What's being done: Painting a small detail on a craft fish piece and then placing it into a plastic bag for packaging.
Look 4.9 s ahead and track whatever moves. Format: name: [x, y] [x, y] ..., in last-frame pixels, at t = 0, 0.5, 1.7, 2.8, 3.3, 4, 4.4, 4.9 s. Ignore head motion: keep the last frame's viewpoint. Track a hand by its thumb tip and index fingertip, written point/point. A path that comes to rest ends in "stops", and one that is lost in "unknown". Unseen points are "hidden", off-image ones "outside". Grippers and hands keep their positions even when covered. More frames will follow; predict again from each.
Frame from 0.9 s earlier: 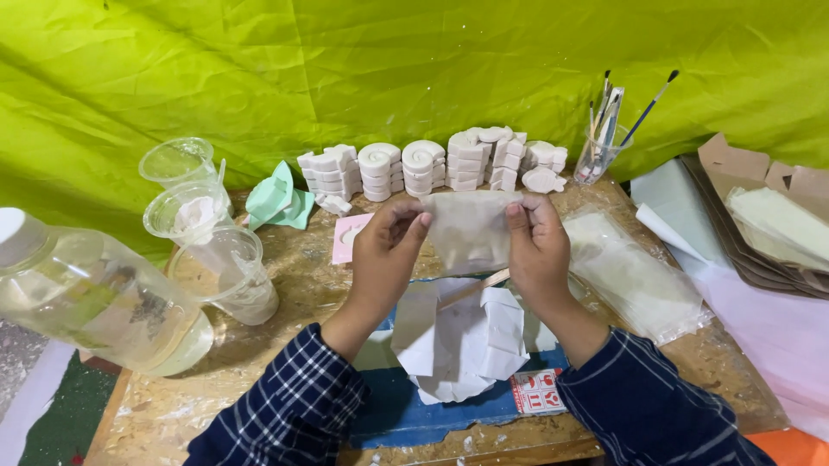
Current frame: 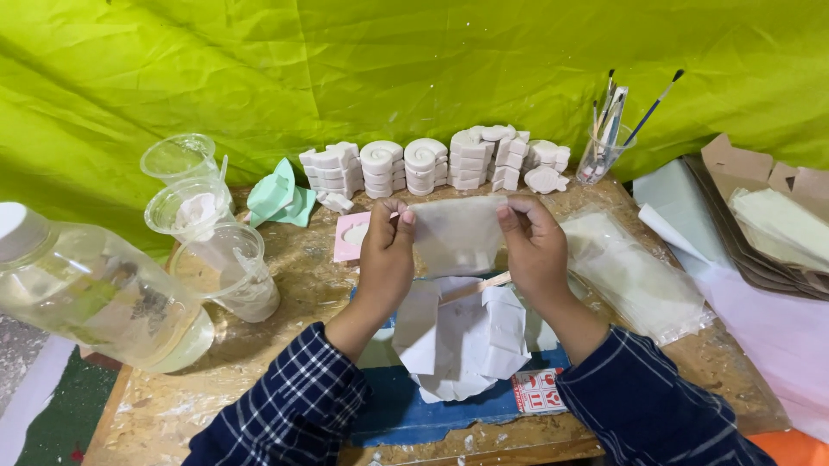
small translucent plastic bag with plaster fish: [457, 234] [453, 237] [440, 241] [452, 260] [450, 259] [452, 267] [459, 268] [450, 269]
left hand: [400, 213]/[408, 216] [401, 213]/[407, 215] [398, 218]/[393, 207] [438, 261]/[442, 244] [434, 264]/[439, 244] [445, 270]/[453, 242] [436, 272]/[449, 255] [432, 285]/[448, 252]
right hand: [508, 205]/[499, 208] [506, 208]/[494, 213] [475, 233]/[464, 225] [468, 239]/[459, 235] [466, 248]/[459, 245] [479, 250]/[469, 251] [479, 254]/[469, 254] [478, 247]/[465, 238]

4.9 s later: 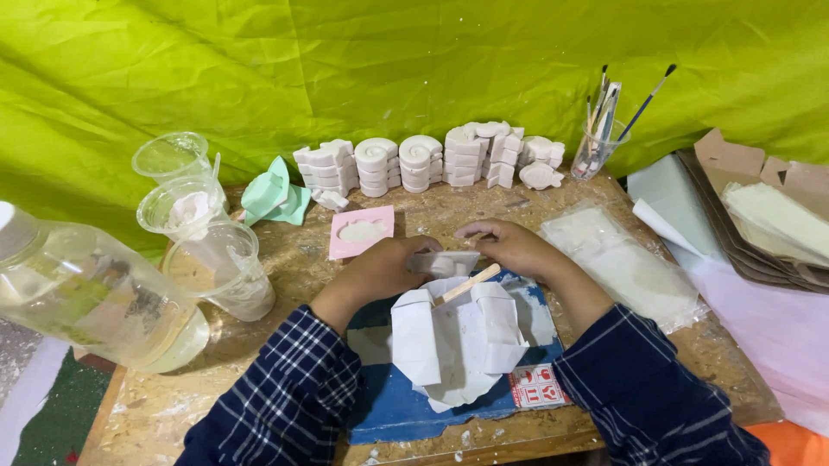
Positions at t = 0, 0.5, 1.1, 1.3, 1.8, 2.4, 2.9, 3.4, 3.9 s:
small translucent plastic bag with plaster fish: [444, 264] [439, 240] [442, 226] [438, 231] [440, 231] [536, 203] [604, 234] [525, 208] [517, 212]
left hand: [426, 280]/[442, 248] [427, 248]/[412, 219] [411, 227]/[410, 206] [400, 227]/[402, 204] [400, 234]/[413, 210] [385, 215]/[393, 193] [361, 240]/[369, 228] [370, 250]/[381, 235] [387, 260]/[403, 250]
right hand: [471, 242]/[459, 233] [466, 259]/[456, 215] [463, 236]/[469, 200] [459, 242]/[469, 211] [463, 232]/[459, 225] [562, 200]/[558, 189] [624, 235]/[630, 219] [543, 200]/[561, 187] [530, 206]/[542, 201]

